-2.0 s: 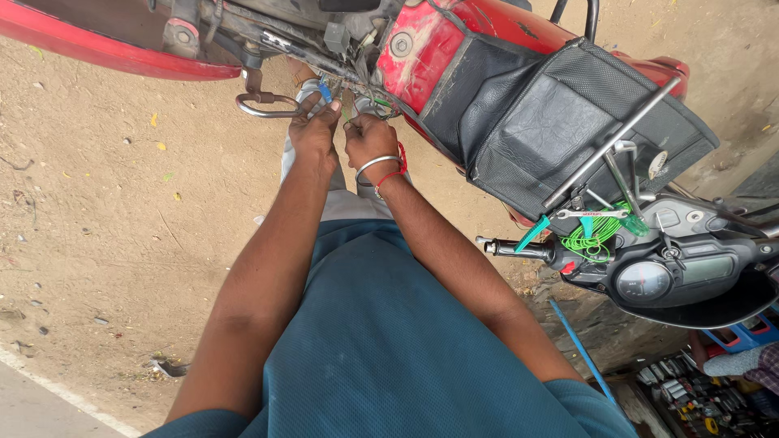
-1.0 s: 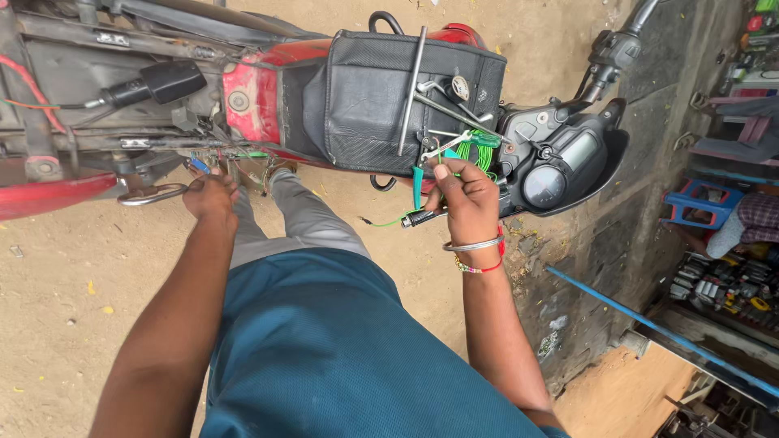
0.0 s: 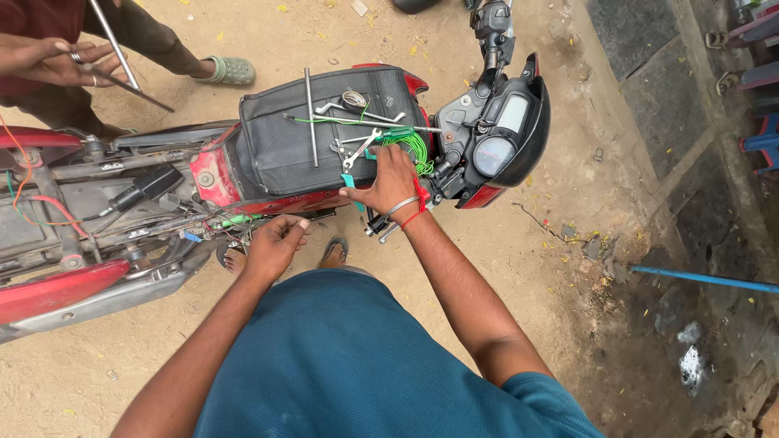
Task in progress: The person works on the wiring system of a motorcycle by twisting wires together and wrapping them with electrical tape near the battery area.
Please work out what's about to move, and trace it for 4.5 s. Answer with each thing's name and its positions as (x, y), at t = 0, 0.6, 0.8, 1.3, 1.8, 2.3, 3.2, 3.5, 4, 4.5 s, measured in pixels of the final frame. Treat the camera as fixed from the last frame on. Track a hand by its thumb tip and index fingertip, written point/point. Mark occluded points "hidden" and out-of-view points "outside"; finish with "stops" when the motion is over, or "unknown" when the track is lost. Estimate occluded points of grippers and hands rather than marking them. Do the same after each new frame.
teal-handled wire stripper: (351, 168) (371, 174) (373, 175) (399, 247) (451, 261) (440, 176) (550, 295) (570, 298) (485, 283) (387, 332)
coil of green wire: (409, 148) (409, 148) (409, 148) (409, 148) (415, 153) (400, 134) (385, 132) (423, 148) (408, 189) (408, 189)
small silver spanner: (362, 147) (368, 141) (361, 145) (358, 125) (339, 139) stops
left hand: (305, 224)/(305, 226) (346, 156)/(348, 125) (367, 150)/(344, 151) (357, 130)/(340, 125) (407, 185)/(403, 163) (383, 148)/(373, 138) (360, 137)/(350, 129) (416, 156)/(394, 126) (388, 303)/(391, 303) (365, 320)/(367, 318)
right hand: (347, 194)/(374, 152) (375, 202)/(373, 149) (374, 201)/(371, 143) (396, 265)/(387, 222) (444, 275)/(431, 251) (437, 179)/(422, 152) (552, 298)/(529, 294) (575, 279)/(538, 274) (503, 262)/(449, 247) (397, 322)/(362, 308)

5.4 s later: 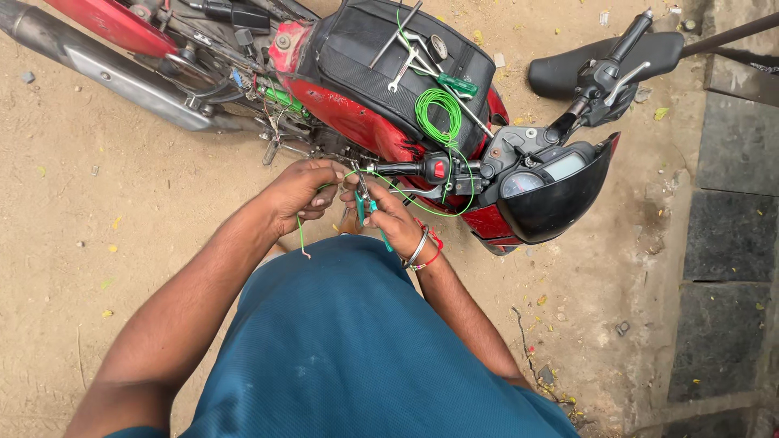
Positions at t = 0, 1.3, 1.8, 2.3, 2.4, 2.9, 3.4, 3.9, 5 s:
teal-handled wire stripper: (365, 202) (350, 210) (308, 195) (250, 211) (238, 195) (404, 61) (442, 84) (430, 80) (430, 80)
short piece of green wire: (304, 231) (318, 178) (237, 184) (129, 180) (121, 161) outside outside (163, 54) (270, 120)
left hand: (339, 177)/(352, 182) (312, 188)/(316, 192) (207, 197)/(209, 237) (107, 173)/(100, 216) (99, 151)/(92, 194) outside outside/(48, 26) (175, 63)/(179, 97) (250, 105)/(258, 98)
right hand: (370, 217)/(349, 178) (340, 224)/(335, 182) (271, 229)/(271, 214) (177, 243)/(169, 225) (154, 224)/(153, 205) (320, 4)/(323, 13) (401, 26)/(452, 10) (173, 36)/(172, 39) (325, 123)/(319, 124)

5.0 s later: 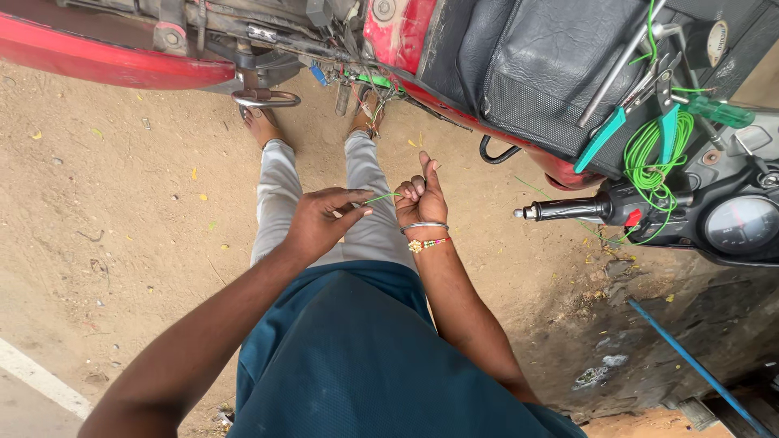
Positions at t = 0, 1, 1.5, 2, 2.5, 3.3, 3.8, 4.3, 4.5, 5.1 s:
short piece of green wire: (380, 198) (389, 136) (392, 139) (384, 131) (382, 127) (389, 116) (385, 115) (385, 116) (386, 120) (378, 123)
left hand: (368, 213)/(371, 196) (378, 144)/(379, 144) (382, 152)/(387, 148) (382, 132)/(383, 139) (377, 130)/(376, 136) (388, 115)/(388, 121) (385, 116)/(387, 121) (377, 116)/(380, 120) (381, 119)/(384, 122) (375, 123)/(361, 111)
right hand: (438, 162)/(421, 154) (390, 152)/(392, 148) (395, 156)/(396, 148) (386, 144)/(387, 144) (377, 149)/(385, 134) (396, 124)/(396, 120) (392, 129)/(394, 120) (394, 134)/(401, 119) (389, 130)/(394, 121) (381, 133)/(385, 128)

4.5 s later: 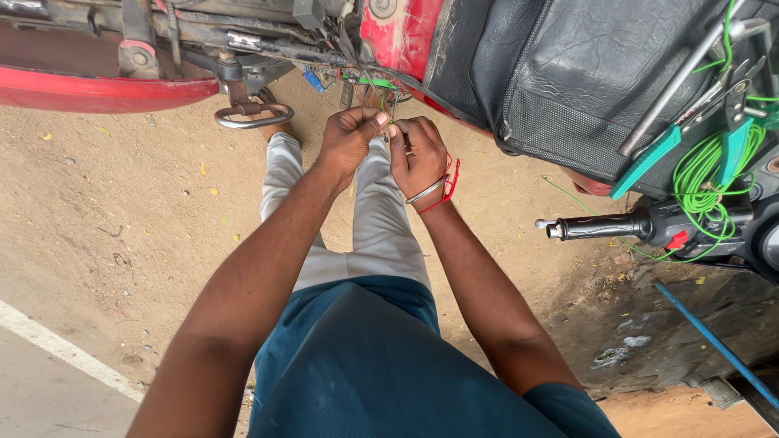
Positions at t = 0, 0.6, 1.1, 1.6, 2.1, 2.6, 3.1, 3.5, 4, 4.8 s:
short piece of green wire: (389, 119) (376, 126) (382, 132) (378, 142) (379, 139) (374, 139) (369, 131) (352, 126) (341, 139) outside
left hand: (385, 117)/(389, 120) (376, 127)/(360, 114) (379, 137)/(383, 130) (374, 144)/(384, 134) (366, 145)/(386, 131) (365, 145)/(382, 129) (368, 139)/(376, 123) (371, 125)/(360, 124) (350, 143)/(345, 135) outside
right hand: (393, 132)/(398, 122) (383, 138)/(387, 132) (392, 132)/(380, 141) (385, 149)/(381, 153) (385, 142)/(387, 141) (384, 134)/(385, 139) (378, 125)/(383, 128) (525, 182)/(518, 185) outside outside

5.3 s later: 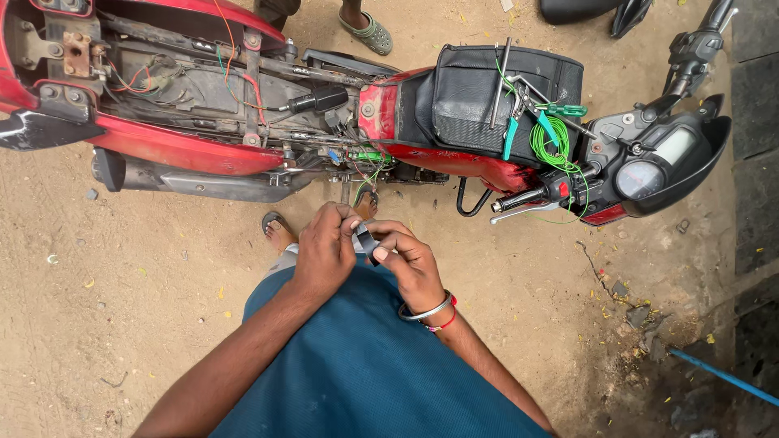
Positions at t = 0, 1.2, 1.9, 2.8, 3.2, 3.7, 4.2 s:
roll of black electrical tape: (366, 241) (396, 164) (391, 158) (376, 149) (373, 147) (373, 146) (376, 137)
short piece of green wire: (366, 183) (382, 148) (383, 148) (368, 155) (364, 156) (362, 158) (369, 150)
left hand: (351, 217)/(349, 214) (380, 156)/(383, 157) (380, 152)/(378, 147) (375, 157)/(370, 152) (368, 157)/(365, 154) (369, 156)/(364, 155) (376, 145)/(371, 145)
right hand: (378, 250)/(374, 258) (394, 160)/(400, 155) (388, 154)/(392, 149) (375, 149)/(378, 148) (370, 147)/(379, 149) (377, 147)/(368, 132) (358, 158)/(360, 141)

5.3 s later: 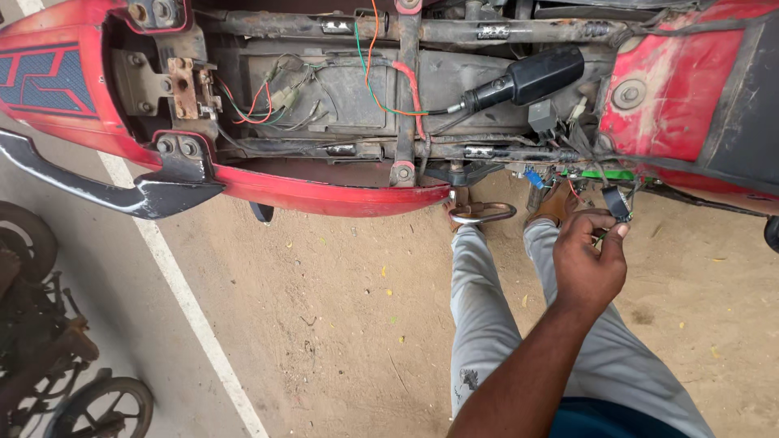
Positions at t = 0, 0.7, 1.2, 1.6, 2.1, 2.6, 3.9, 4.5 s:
roll of black electrical tape: (617, 202) (595, 191) (568, 215) (602, 232) (584, 280) (577, 263) (576, 275) (590, 292)
short piece of green wire: (605, 234) (581, 216) (557, 240) (577, 253) (559, 290) (559, 269) (557, 296) (566, 284)
left hand: (623, 226)/(613, 225) (586, 221)/(576, 220) (567, 235)/(561, 232) (586, 256)/(584, 251) (569, 297)/(564, 289) (562, 273)/(562, 267) (572, 296)/(561, 297) (557, 283)/(553, 285)
right hand: (539, 240)/(552, 185) (665, 336)/(654, 273) outside (591, 267)/(614, 234) (589, 267)/(607, 250) (575, 288)/(589, 267) (597, 292)/(601, 281) (601, 299)/(594, 278)

